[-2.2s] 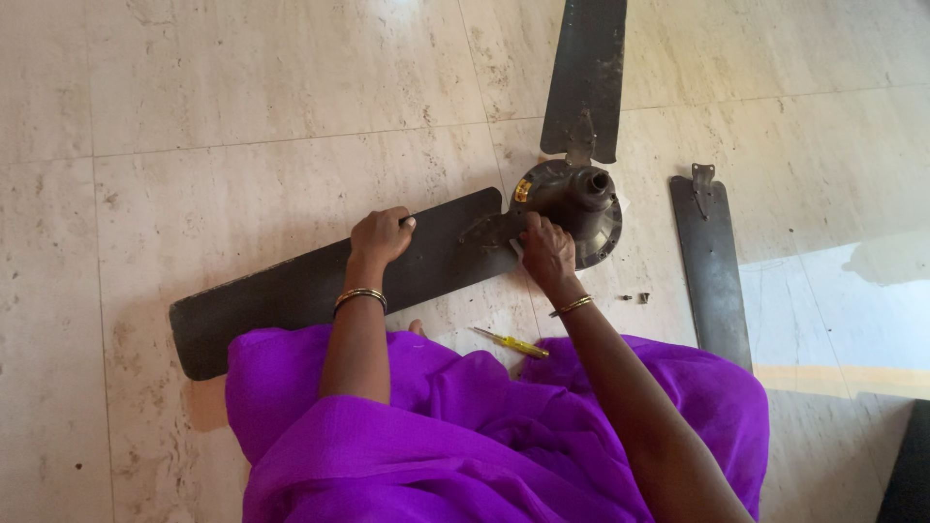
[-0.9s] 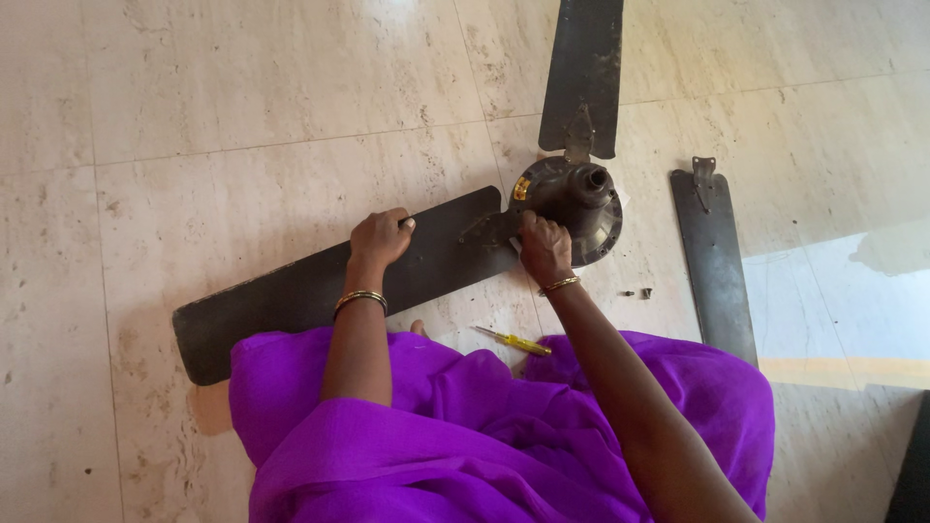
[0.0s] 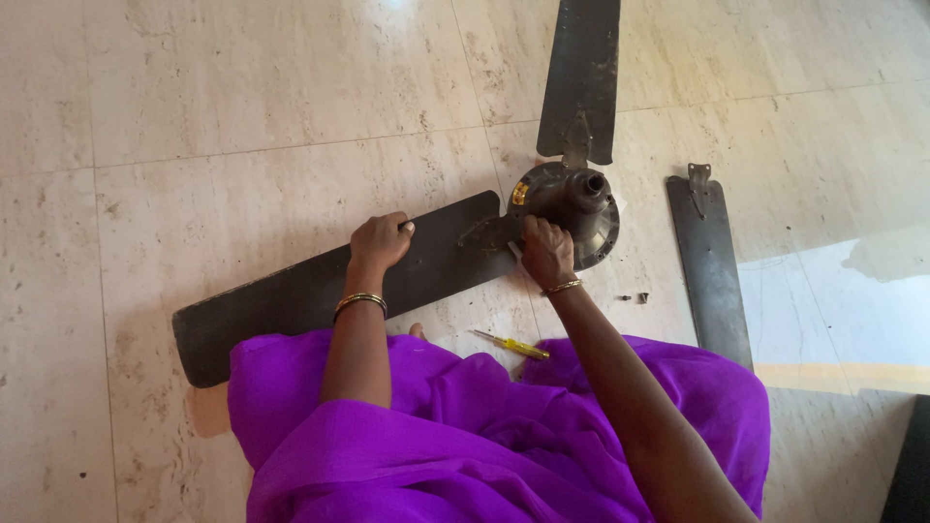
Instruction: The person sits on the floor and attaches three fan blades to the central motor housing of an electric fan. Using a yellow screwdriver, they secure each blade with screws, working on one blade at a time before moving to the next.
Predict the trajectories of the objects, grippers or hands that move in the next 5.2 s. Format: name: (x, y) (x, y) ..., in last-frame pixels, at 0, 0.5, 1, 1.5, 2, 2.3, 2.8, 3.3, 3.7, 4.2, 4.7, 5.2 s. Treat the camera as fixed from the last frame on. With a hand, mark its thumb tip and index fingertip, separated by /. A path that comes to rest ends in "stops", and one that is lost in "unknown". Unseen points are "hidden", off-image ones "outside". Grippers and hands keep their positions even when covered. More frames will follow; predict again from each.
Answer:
right hand: (525, 237)/(530, 230) (516, 233)/(527, 230) (518, 233)/(530, 232) (518, 232)/(529, 231) (522, 240)/(530, 227) (517, 235)/(528, 232) (516, 230)/(526, 226) (518, 237)/(529, 229) (513, 240)/(528, 228) (517, 233)/(529, 231) (515, 246)/(525, 230) (657, 285)/(657, 284)

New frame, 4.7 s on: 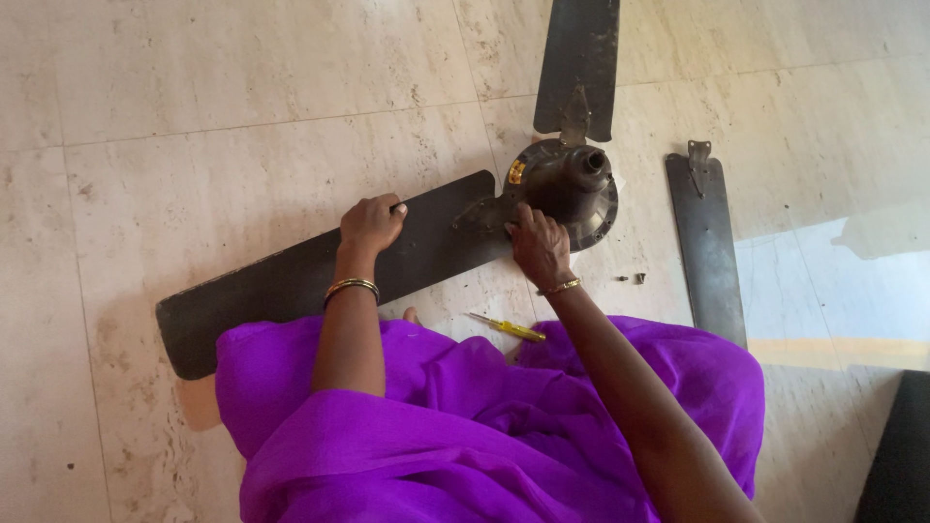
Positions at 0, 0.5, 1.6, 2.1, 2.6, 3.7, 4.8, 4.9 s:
dark fan blade with bracket: (334, 275) (334, 273) (360, 275) (350, 279) (339, 283) stops
right hand: (512, 228)/(522, 211) (654, 268)/(654, 266) (593, 279)/(588, 277) (541, 227)/(535, 225) (526, 206)/(521, 203) stops

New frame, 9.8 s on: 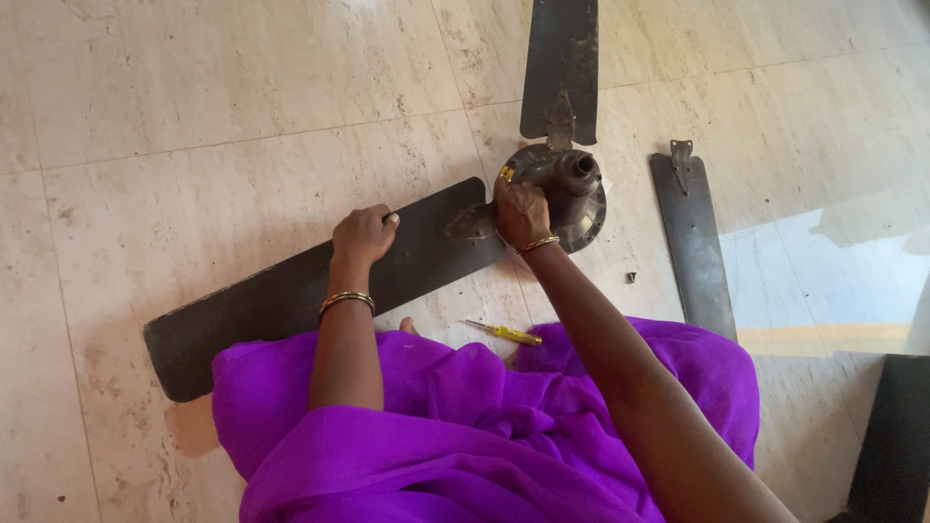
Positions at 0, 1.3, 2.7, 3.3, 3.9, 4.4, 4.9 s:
yellow screwdriver: (506, 331) (506, 331) (506, 328) (555, 293) (534, 217) (506, 187) (508, 189)
dark fan blade with bracket: (323, 289) (325, 291) (331, 287) (347, 287) (316, 292) stops
left hand: (395, 216)/(388, 222) (395, 216)/(389, 223) (395, 217)/(385, 219) (404, 229)/(394, 213) (447, 295)/(449, 253) (452, 282)/(449, 250) (452, 283)/(448, 254)
right hand: (504, 205)/(505, 194) (504, 202)/(506, 189) (506, 335)/(515, 323) (562, 301)/(563, 286) (547, 222)/(550, 205) (515, 183)/(516, 174) (517, 184)/(517, 178)

